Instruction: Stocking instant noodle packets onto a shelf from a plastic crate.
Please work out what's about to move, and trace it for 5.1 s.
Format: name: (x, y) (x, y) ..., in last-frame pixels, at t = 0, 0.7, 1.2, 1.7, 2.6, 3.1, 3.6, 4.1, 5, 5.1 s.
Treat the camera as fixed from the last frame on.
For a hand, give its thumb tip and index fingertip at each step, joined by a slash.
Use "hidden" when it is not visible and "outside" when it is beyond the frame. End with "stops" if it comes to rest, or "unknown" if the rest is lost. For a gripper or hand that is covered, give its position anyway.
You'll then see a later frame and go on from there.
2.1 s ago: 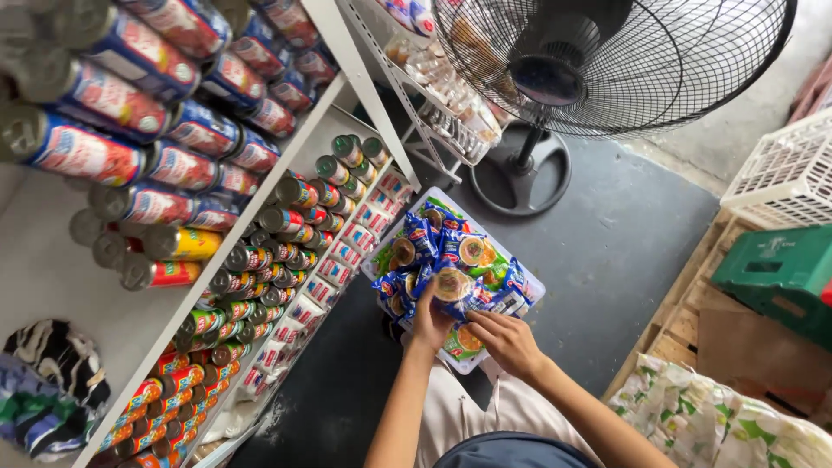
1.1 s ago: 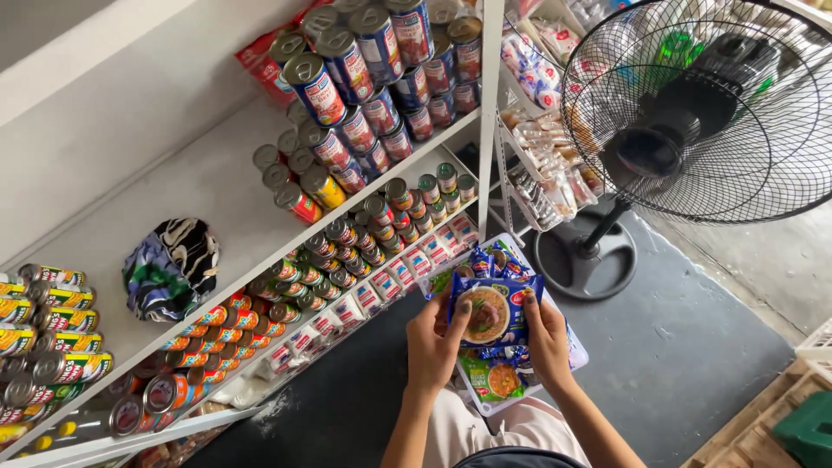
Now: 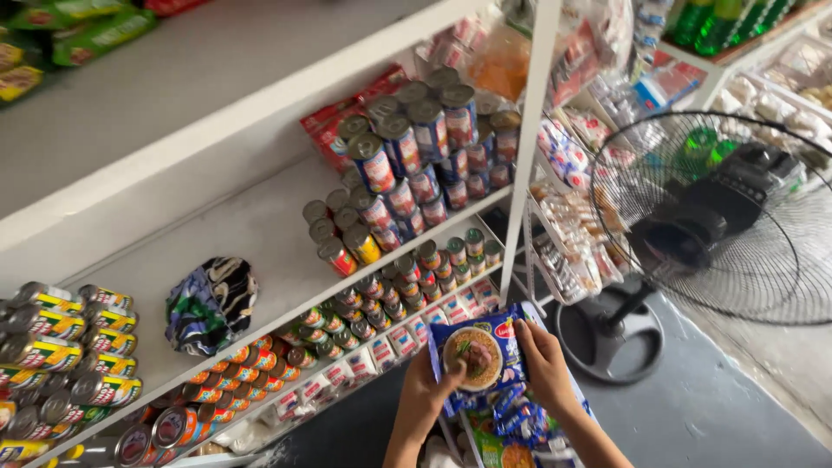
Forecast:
blue instant noodle packet: (477, 356) (321, 150) outside outside outside outside outside outside stops
left hand: (460, 362)/(457, 344) (318, 173)/(288, 125) outside outside outside outside outside outside outside outside
right hand: (523, 328)/(506, 338) (380, 191)/(352, 158) outside outside outside outside outside outside outside outside

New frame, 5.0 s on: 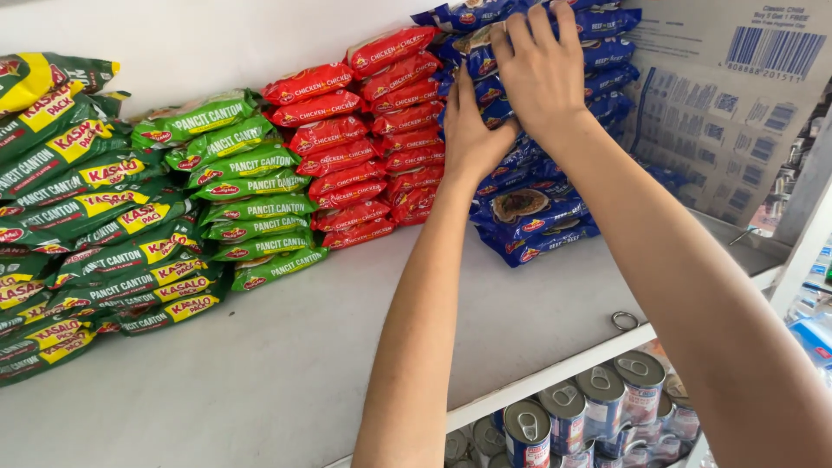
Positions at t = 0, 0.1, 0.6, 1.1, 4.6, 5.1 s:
blue instant noodle packet: (487, 52) (488, 52) (497, 42) (508, 35) hidden hidden
blue instant noodle packet: hidden hidden hidden hidden (434, 76) (496, 88)
blue instant noodle packet: hidden hidden hidden hidden (363, 120) (369, 102)
left hand: (519, 121)/(457, 58) (520, 120)/(453, 57) (515, 112)/(433, 51) (514, 162)/(429, 112) (401, 105)/(395, 99) (414, 101)/(404, 82)
right hand: (513, 55)/(505, 22) (515, 56)/(505, 22) (535, 80)/(552, 11) (633, 126)/(646, 56) (456, 101)/(468, 60) (496, 92)/(499, 71)

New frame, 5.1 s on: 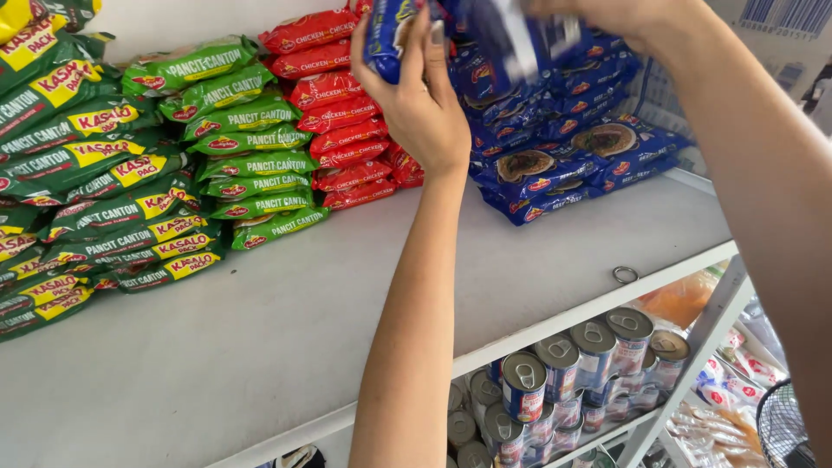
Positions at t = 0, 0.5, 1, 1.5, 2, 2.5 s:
blue instant noodle packet: (520, 32) (490, 46) (496, 46) (497, 49) stops
blue instant noodle packet: (395, 36) (470, 98) (455, 102) (451, 99) (467, 111) (466, 110)
left hand: (441, 37)/(432, 16) (491, 115)/(471, 91) (480, 125)/(454, 88) (472, 123)/(444, 75) (491, 146)/(466, 92) (488, 147)/(462, 93)
right hand: (520, 35)/(525, 14) (518, 44)/(503, 37) (528, 64)/(486, 11) unknown

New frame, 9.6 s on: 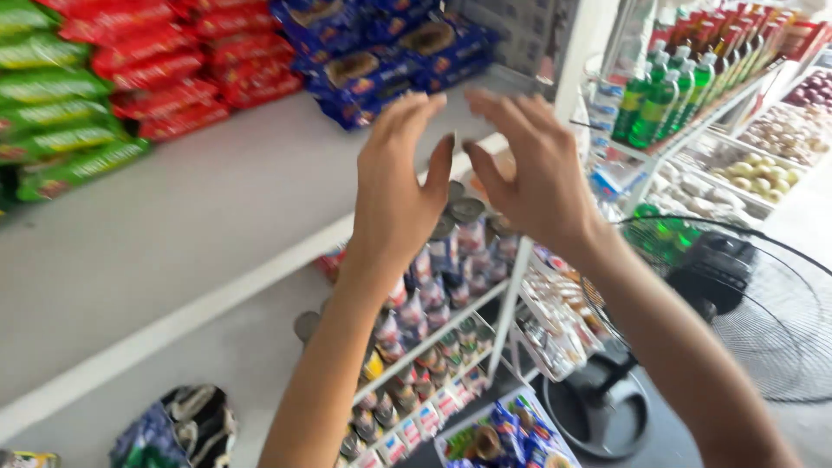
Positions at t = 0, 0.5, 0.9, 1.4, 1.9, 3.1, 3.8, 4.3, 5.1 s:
blue instant noodle packet: hidden hidden (499, 440) (511, 442) (569, 466) outside outside (525, 127) outside
left hand: (443, 141)/(435, 96) (514, 378)/(517, 370) (511, 457)/(495, 436) (514, 451)/(511, 448) (547, 456)/(544, 440) outside outside/(500, 467) (478, 201)/(420, 131) (406, 64)/outside
right hand: (473, 148)/(471, 94) (578, 402)/(571, 388) outside outside outside/(581, 441) outside/(599, 464) outside (577, 173)/(572, 141) outside

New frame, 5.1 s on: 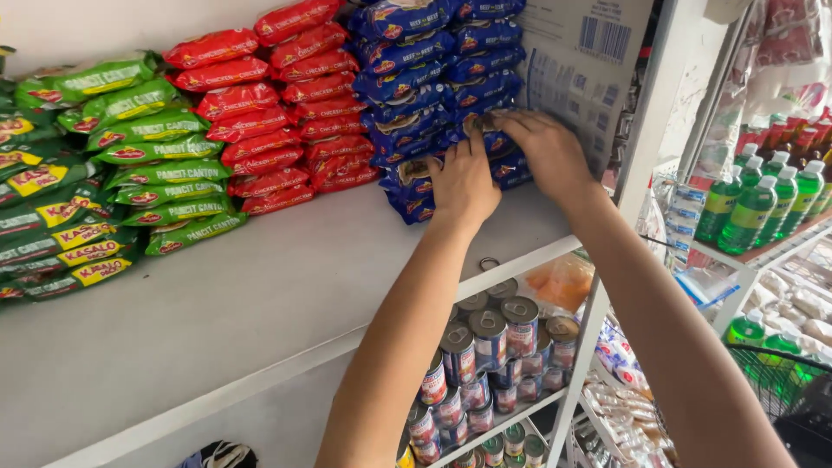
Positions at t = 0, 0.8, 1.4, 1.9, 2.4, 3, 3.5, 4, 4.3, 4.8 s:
blue instant noodle packet: (484, 133) (499, 128) (549, 168) hidden hidden hidden hidden hidden hidden hidden
left hand: (490, 183)/(467, 120) (495, 172)/(463, 118) (585, 351)/(600, 318) outside outside outside outside outside outside outside
right hand: (520, 139)/(498, 119) (549, 145)/(528, 93) (653, 328)/(652, 291) outside outside outside outside outside outside outside

